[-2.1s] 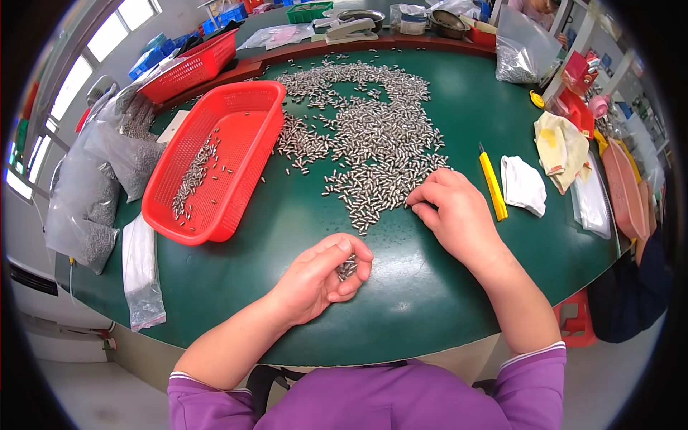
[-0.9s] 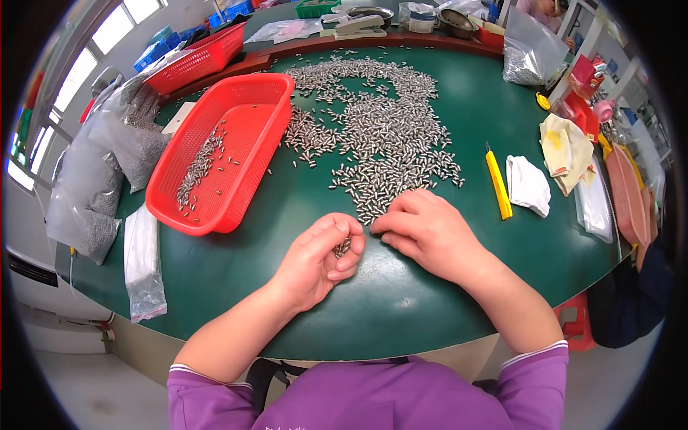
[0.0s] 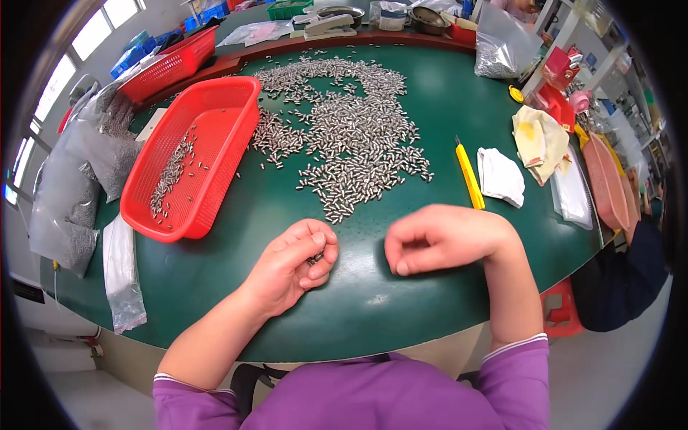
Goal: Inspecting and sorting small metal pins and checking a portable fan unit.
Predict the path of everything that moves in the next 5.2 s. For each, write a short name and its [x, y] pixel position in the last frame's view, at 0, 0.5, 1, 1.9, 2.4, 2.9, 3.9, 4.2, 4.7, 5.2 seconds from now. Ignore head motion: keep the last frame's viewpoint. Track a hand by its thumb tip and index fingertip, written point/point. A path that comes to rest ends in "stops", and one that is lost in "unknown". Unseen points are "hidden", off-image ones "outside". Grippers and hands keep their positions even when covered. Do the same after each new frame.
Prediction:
pink and white portable fan: hidden hidden hidden hidden hidden hidden [179, 254] [189, 250] [180, 285] [212, 396]
handful of small metal pins: [315, 254] [320, 249] [324, 254] [319, 245] [264, 191] hidden hidden hidden hidden hidden
small metal pin: [388, 261] [346, 248] [343, 246] [337, 243] hidden hidden hidden hidden hidden hidden
right hand: [402, 271]/[402, 266] [355, 249]/[348, 237] [353, 254]/[347, 244] [366, 223]/[356, 212] [371, 206]/[361, 199] [383, 176]/[376, 169] [196, 258]/[180, 242] [192, 233]/[175, 223] [190, 281]/[176, 269] [194, 343]/[203, 354]

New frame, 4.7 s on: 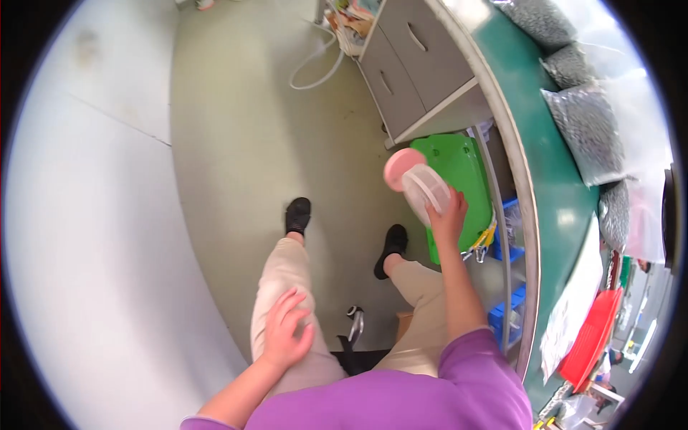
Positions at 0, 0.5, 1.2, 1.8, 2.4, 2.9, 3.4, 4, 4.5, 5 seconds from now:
pink and white portable fan: [419, 186] [339, 344] [360, 386] [367, 382] [368, 385] [378, 390] [379, 389] [374, 381] [366, 369] [385, 375]
small gray rubber foot pad: hidden hidden [371, 371] [380, 366] [379, 372] hidden hidden [423, 372] [419, 371] hidden
left hand: [308, 326]/[305, 311] [262, 347]/[283, 327] [329, 390]/[324, 370] [338, 390]/[339, 367] [345, 387]/[339, 368] [357, 390]/[352, 372] [358, 391]/[354, 374] [356, 391]/[352, 373] [340, 384]/[335, 362] [336, 402]/[338, 377]
right hand: [431, 207]/[447, 187] [409, 296]/[381, 293] [380, 394]/[381, 366] [390, 398]/[386, 362] [393, 396]/[397, 371] [399, 395]/[400, 387] [400, 393]/[402, 388] [425, 372]/[426, 373] [422, 369]/[417, 367] [405, 401]/[397, 403]

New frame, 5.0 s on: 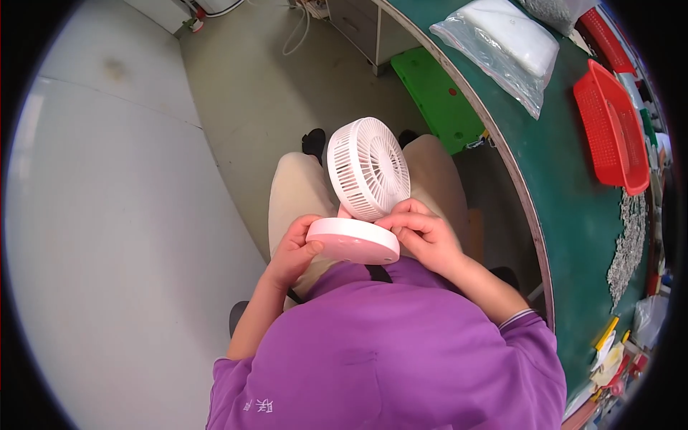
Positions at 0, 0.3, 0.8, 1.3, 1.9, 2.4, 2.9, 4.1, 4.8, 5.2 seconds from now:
pink and white portable fan: [362, 195] [378, 195] [382, 201] [383, 201] [359, 192] [340, 196] [323, 179] outside [269, 38] [303, 149]
left hand: [321, 243]/[323, 217] [333, 237]/[330, 206] [312, 243]/[312, 205] [321, 231]/[339, 216] [321, 238]/[335, 214] [316, 236]/[331, 219] [285, 204]/[299, 188] [315, 193]/[324, 187] [276, 181]/[258, 155] [282, 209]/[262, 179]
right hand: [397, 233]/[381, 228] [394, 247]/[374, 238] [371, 278]/[365, 277] [381, 297]/[367, 294] [401, 244]/[393, 242] [372, 210]/[367, 192] [322, 197]/[315, 179] outside [254, 91]/[240, 87] [298, 183]/[285, 191]

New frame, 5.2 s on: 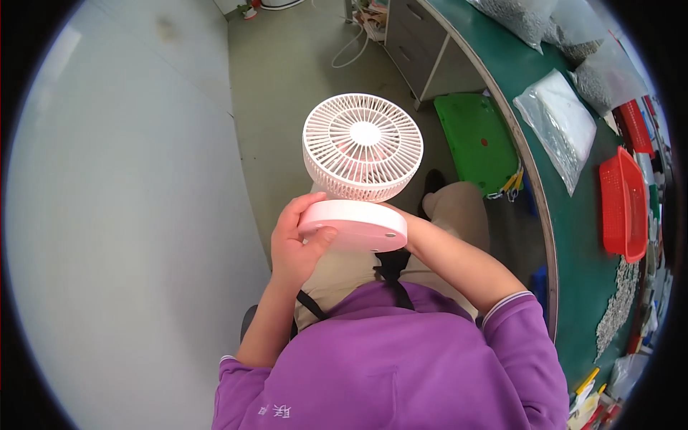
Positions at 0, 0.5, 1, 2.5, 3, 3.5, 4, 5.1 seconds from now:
pink and white portable fan: [360, 173] [383, 220] [384, 230] [386, 232] [404, 203] [388, 200] [367, 202] [376, 195]
left hand: [333, 230]/[318, 194] [360, 229]/[357, 205] [372, 243]/[365, 214] [367, 251]/[369, 228] [343, 247]/[348, 233] [354, 242]/[348, 221] [354, 237]/[353, 222] [357, 235]/[352, 214]
right hand: [342, 204]/[323, 208] [378, 220]/[356, 218] [375, 227]/[354, 224] [374, 244]/[360, 245] [388, 241]/[385, 225] [388, 247]/[401, 230] [382, 247]/[377, 237] [381, 246]/[375, 237]

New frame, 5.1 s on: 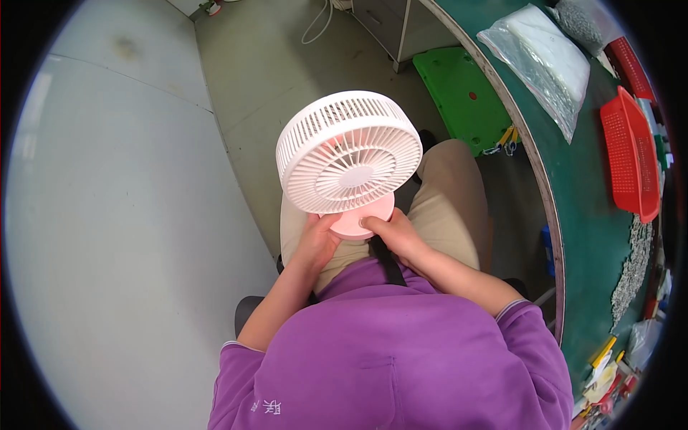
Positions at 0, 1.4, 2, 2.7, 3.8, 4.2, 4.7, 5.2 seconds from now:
pink and white portable fan: [351, 167] [343, 165] [343, 165] [330, 164] [347, 159] [381, 204] [388, 211] [389, 212]
left hand: [338, 212]/[332, 190] [336, 211]/[330, 188] [336, 212]/[328, 187] [325, 213]/[319, 191] [317, 213]/[328, 207] [355, 231]/[348, 199] [369, 210]/[369, 192] [372, 207]/[372, 193]
right hand: [362, 220]/[358, 211] [363, 219]/[359, 209] [363, 218]/[358, 211] [387, 238]/[387, 240] [385, 237]/[376, 211] [413, 228]/[409, 217] [456, 195]/[439, 174] [449, 189]/[434, 165]

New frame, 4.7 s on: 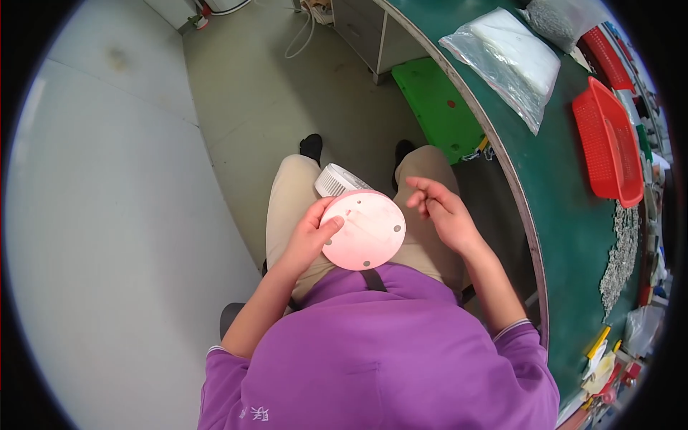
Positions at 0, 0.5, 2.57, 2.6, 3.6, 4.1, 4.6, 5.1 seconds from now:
left hand: [340, 218]/[340, 201] [342, 216]/[344, 202] [353, 233]/[351, 207] stops
right hand: [427, 200]/[408, 181] [416, 194]/[399, 171] [375, 216]/[377, 199] stops

